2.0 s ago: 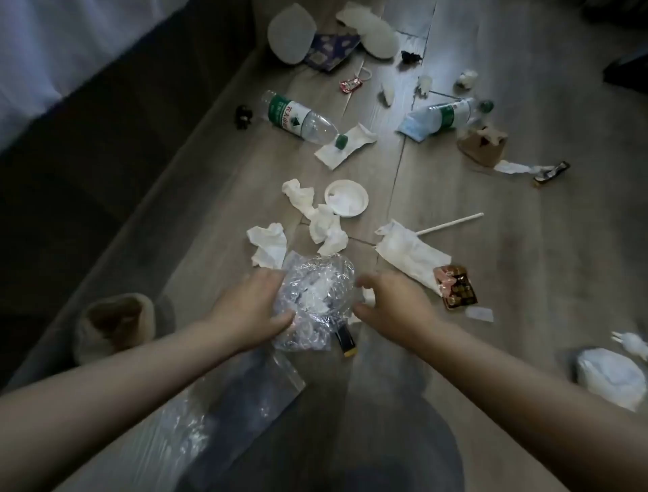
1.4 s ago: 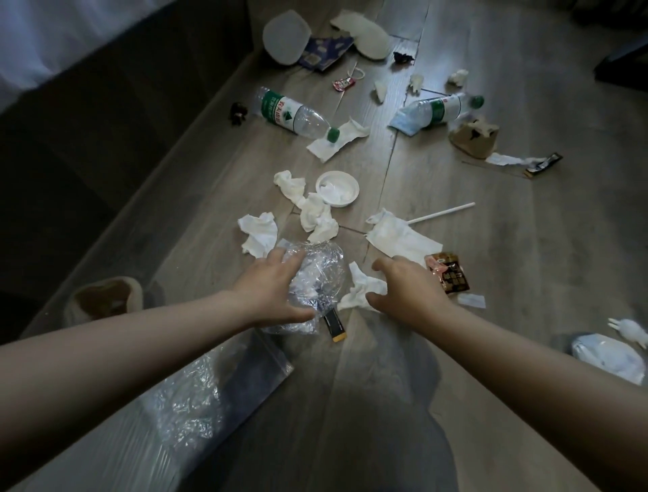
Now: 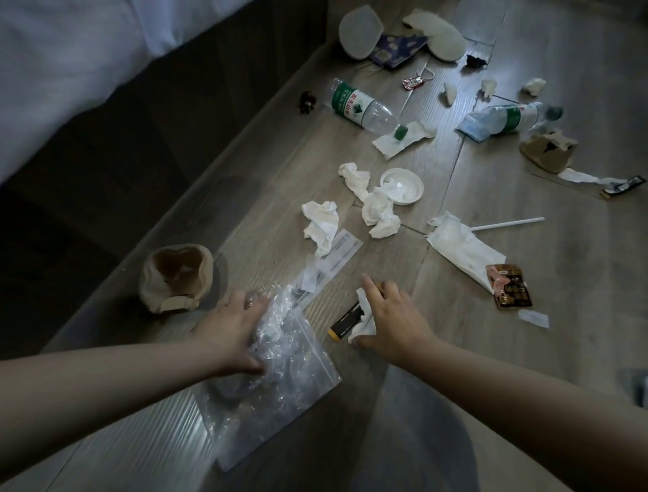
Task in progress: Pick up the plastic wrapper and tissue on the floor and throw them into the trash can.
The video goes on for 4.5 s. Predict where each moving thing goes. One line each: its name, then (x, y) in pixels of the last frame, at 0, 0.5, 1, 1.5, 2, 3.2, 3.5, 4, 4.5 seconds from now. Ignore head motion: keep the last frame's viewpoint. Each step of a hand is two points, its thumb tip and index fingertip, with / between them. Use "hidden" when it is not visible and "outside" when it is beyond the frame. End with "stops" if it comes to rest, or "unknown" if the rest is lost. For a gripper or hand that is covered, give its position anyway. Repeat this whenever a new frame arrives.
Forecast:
crumpled clear plastic wrap: (275, 320) (285, 332) (277, 317) (265, 308) (250, 290) (246, 292) (245, 293) (250, 284) (310, 227)
clear zip bag: (268, 391) (268, 392) (272, 371) (257, 381) (245, 361) (241, 361) (240, 361) (246, 359) (323, 303)
bunch of white tissues and wrappers: (361, 317) (360, 313) (367, 313) (350, 310) (332, 250) (338, 241) (333, 244) (344, 245) (408, 223)
left hand: (269, 367)/(272, 288) (278, 355)/(275, 336) (275, 338)/(278, 330) (266, 337)/(264, 323) (253, 319)/(247, 300) (247, 319)/(241, 304) (247, 320)/(240, 306) (252, 312)/(247, 294) (318, 258)/(314, 237)
right hand: (346, 338)/(361, 269) (362, 328)/(358, 268) (369, 328)/(363, 270) (336, 330)/(337, 290) (327, 263)/(328, 240) (306, 288)/(327, 243) (320, 269)/(325, 253) (351, 257)/(352, 270) (423, 223)/(418, 240)

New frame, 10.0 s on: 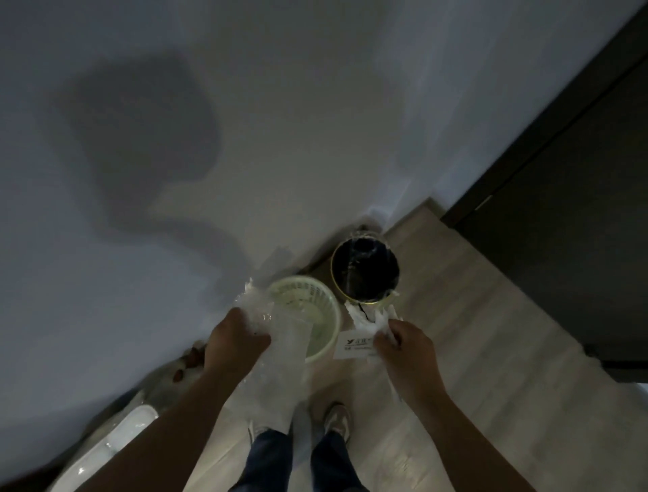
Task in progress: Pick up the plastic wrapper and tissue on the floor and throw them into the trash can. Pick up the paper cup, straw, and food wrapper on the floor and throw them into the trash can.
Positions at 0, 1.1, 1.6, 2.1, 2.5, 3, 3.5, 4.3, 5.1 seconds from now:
crumpled clear plastic wrap: (258, 312) (290, 325) (283, 315) hidden hidden hidden hidden hidden hidden
clear zip bag: (271, 367) (293, 327) (291, 327) (291, 327) (291, 327) (291, 327) hidden hidden hidden
bunch of white tissues and wrappers: (369, 329) (336, 328) (310, 324) (300, 320) (300, 320) (300, 320) hidden hidden hidden
left hand: (265, 332)/(249, 321) (298, 324)/(276, 302) (268, 333)/(264, 320) (250, 330)/(250, 316) (232, 346)/(229, 318) (86, 487)/(61, 429) unknown
right hand: (379, 336)/(374, 342) (334, 320)/(332, 323) (305, 314)/(308, 316) (295, 320)/(299, 310) (294, 323)/(292, 308) (150, 404)/(128, 363) unknown

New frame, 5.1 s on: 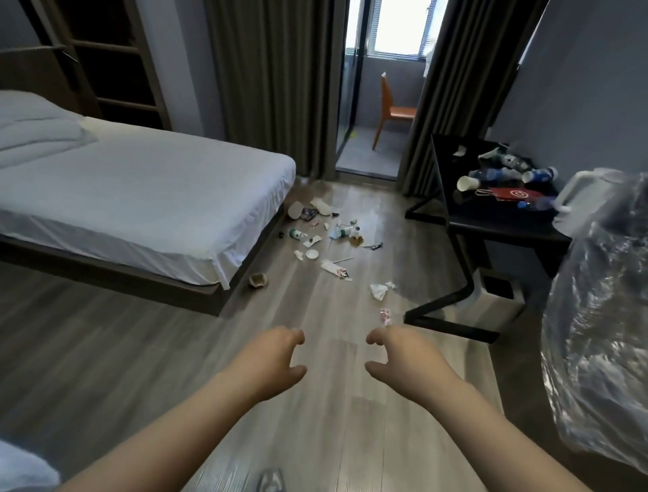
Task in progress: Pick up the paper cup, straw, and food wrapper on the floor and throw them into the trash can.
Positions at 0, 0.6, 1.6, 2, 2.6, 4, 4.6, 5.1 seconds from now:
red and clear food wrapper: (386, 317) (386, 317) (386, 317) (386, 317) (386, 317) (386, 312) (376, 296) (366, 287)
left hand: (309, 361)/(306, 334) (299, 237)/(297, 230) (323, 184)/(323, 184) (343, 187)/(342, 189) (364, 232)/(364, 233) (367, 285)/(372, 282) (358, 279)/(362, 277) (352, 272)/(353, 270)
right hand: (365, 358)/(363, 332) (334, 238)/(336, 231) (349, 189)/(352, 188) (368, 197)/(371, 199) (387, 246)/(392, 248) (380, 309)/(391, 305) (374, 292)/(379, 285) (372, 288)/(389, 278)

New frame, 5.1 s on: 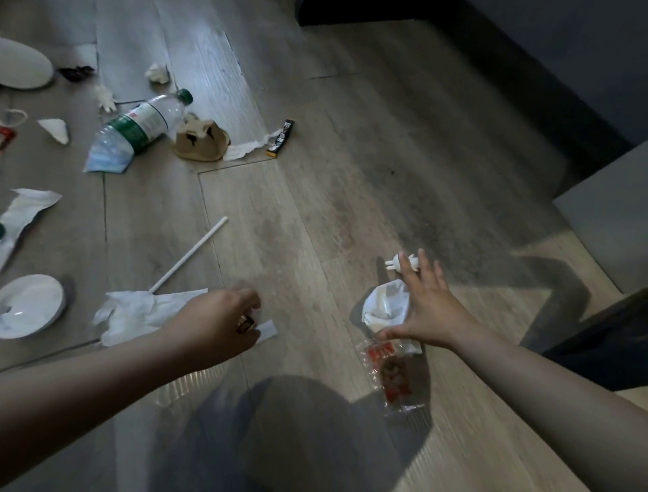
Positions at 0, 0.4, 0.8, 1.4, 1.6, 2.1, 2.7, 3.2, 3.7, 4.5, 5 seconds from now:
red and clear food wrapper: (393, 373) (393, 373) (393, 373) (327, 357) (327, 349) (329, 345) (314, 344) (319, 340) (318, 328) (274, 310) (251, 311)
crushed white paper cup: (387, 306) (375, 280) (372, 283) (349, 301) (347, 302) (335, 308) (337, 322) (333, 319) (332, 311) (288, 289) (266, 290)
small white figurine: (403, 263) (412, 253) (410, 254) (398, 279) (387, 286) hidden hidden hidden hidden hidden hidden
left hand: (266, 326)/(263, 306) (254, 315)/(254, 295) (249, 322)/(243, 308) (243, 320)/(238, 309) (243, 321)/(235, 311) (235, 321)/(231, 309) (225, 319)/(223, 305) (221, 323)/(219, 307) (213, 323)/(205, 310) (175, 320)/(156, 274) (122, 306)/(89, 292)
right hand: (377, 335)/(405, 252) (360, 312)/(399, 241) (352, 301)/(390, 239) (326, 342)/(364, 267) (326, 336)/(359, 281) (332, 323)/(340, 314) (317, 372)/(340, 286) (317, 351)/(330, 297) (320, 335)/(330, 306) (269, 309)/(277, 298) (248, 310)/(252, 297)

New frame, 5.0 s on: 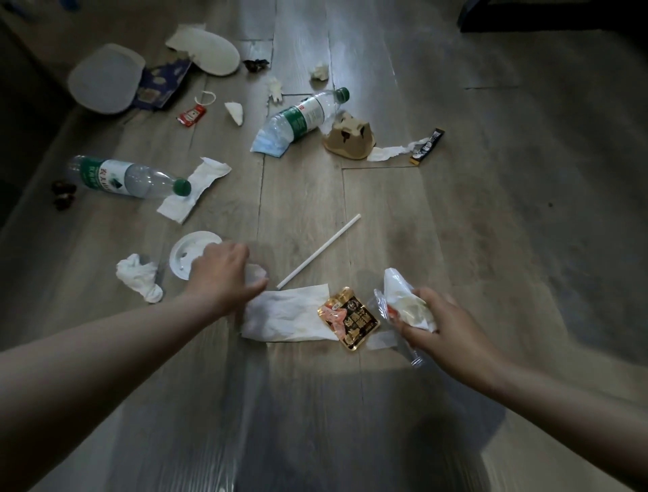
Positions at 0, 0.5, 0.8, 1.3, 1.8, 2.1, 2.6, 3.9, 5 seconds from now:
red and clear food wrapper: (395, 320) (318, 310) (329, 313) (376, 313) (431, 330) (440, 325) (443, 331) (466, 330) (455, 346)
crushed white paper cup: (407, 301) (327, 290) (340, 292) (386, 294) (444, 313) (454, 310) (457, 316) (482, 317) (471, 328)
round white cup lid: (193, 254) (197, 256) (218, 252) (299, 266) (337, 264) (351, 273) (357, 286) (371, 285) (338, 336)
crumpled white tissue: (139, 277) (123, 265) (162, 250) (256, 251) (296, 250) (313, 253) (314, 272) (333, 272) (283, 331)
black and gold food wrapper: (348, 319) (348, 319) (348, 319) (348, 319) (354, 323) (356, 335) (353, 344) (368, 364) (368, 364)
white straw: (319, 251) (319, 251) (319, 251) (319, 251) (384, 269) (386, 302) (395, 311) (417, 288) (408, 302)
left hand: (269, 277)/(245, 257) (212, 275)/(165, 244) (237, 280)/(208, 227) (321, 310)/(305, 251) (371, 336)/(360, 247) (381, 331)/(374, 257) (381, 338)/(376, 263) (388, 309)/(375, 269) (352, 365)/(338, 314)
right hand: (392, 318)/(398, 305) (311, 304)/(321, 295) (324, 311)/(332, 287) (371, 317)/(378, 301) (424, 329)/(443, 333) (434, 324)/(451, 326) (434, 325)/(448, 327) (461, 324)/(478, 334) (448, 338)/(470, 347)

